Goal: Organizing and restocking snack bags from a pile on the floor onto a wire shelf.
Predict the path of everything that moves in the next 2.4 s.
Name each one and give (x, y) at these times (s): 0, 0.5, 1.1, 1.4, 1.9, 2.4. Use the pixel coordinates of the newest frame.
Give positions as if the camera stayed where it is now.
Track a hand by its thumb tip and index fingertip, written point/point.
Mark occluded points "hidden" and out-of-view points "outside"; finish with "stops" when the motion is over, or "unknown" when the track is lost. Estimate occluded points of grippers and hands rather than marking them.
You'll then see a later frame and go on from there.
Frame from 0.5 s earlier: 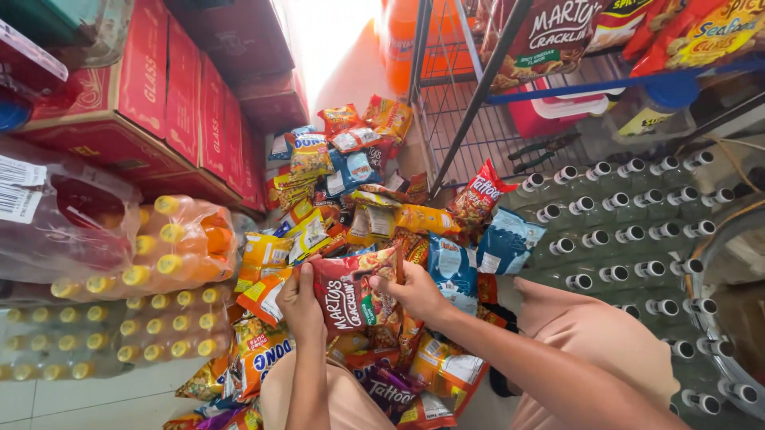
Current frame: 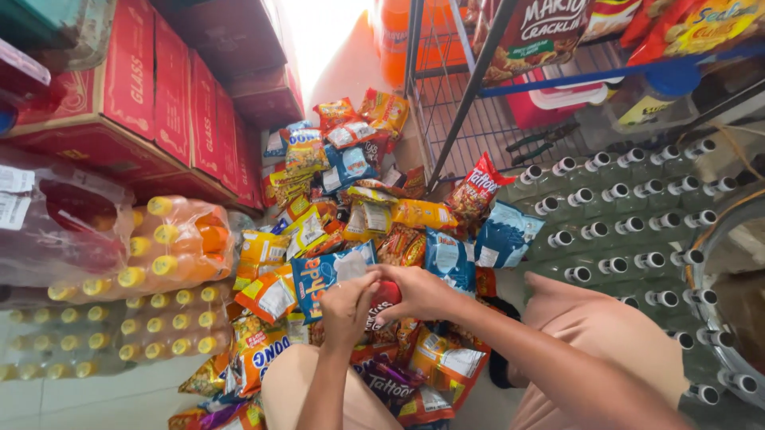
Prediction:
dark red Marty's Cracklin' snack bag: (381, 305) (362, 279) (381, 278) (375, 275) (417, 243) (482, 169)
left hand: (372, 281)/(373, 273) (356, 290)/(311, 259) (357, 285)/(357, 271) (365, 283)/(359, 266) (403, 261)/(393, 240) (473, 208)/(459, 181)
right hand: (379, 321)/(371, 267) (375, 290)/(369, 273) (393, 280)/(386, 268) (389, 291)/(391, 252) (437, 261)/(435, 229) (517, 187)/(538, 124)

